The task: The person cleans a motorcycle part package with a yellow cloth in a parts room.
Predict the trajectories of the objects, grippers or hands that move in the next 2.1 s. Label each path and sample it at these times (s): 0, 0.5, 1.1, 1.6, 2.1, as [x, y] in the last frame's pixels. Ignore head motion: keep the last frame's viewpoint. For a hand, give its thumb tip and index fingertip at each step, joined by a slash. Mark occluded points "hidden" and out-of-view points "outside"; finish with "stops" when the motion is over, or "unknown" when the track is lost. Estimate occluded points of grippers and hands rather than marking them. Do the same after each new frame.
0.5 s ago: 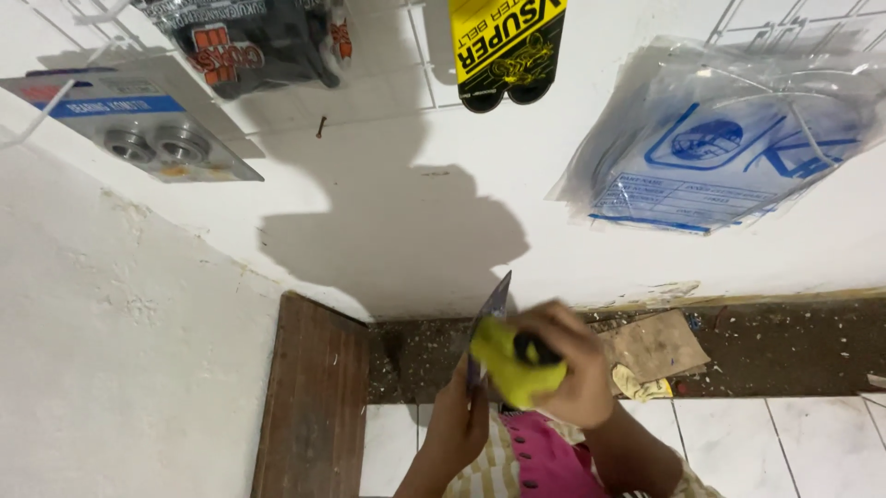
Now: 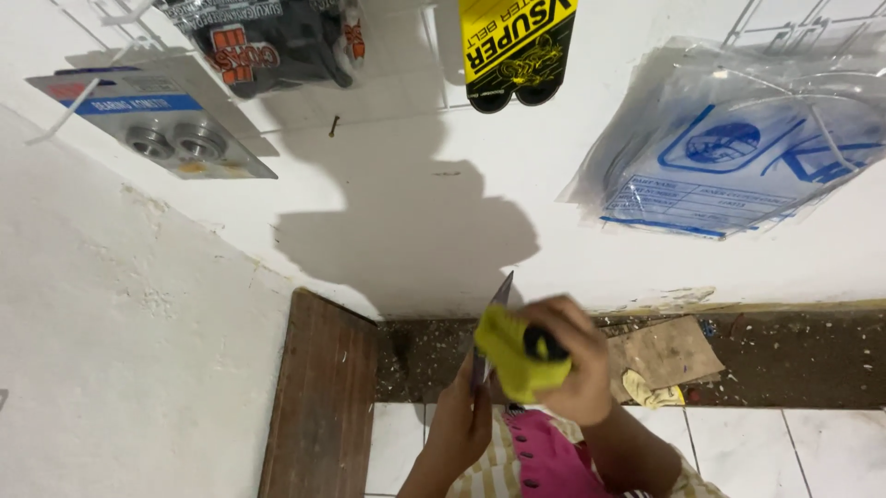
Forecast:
blue motorcycle part blister package: [490, 332] [470, 339] [452, 333] [482, 337] [485, 337]
yellow cloth bunched around a black handle: [522, 356] [524, 343] [526, 324] [534, 320] [535, 313]
left hand: [483, 389]/[476, 346] [469, 378]/[472, 350] [465, 378]/[459, 351] [482, 375]/[487, 353] [478, 373]/[484, 352]
right hand: [500, 365]/[510, 320] [508, 343]/[519, 300] [505, 335]/[517, 292] [507, 331]/[526, 288] [514, 326]/[531, 281]

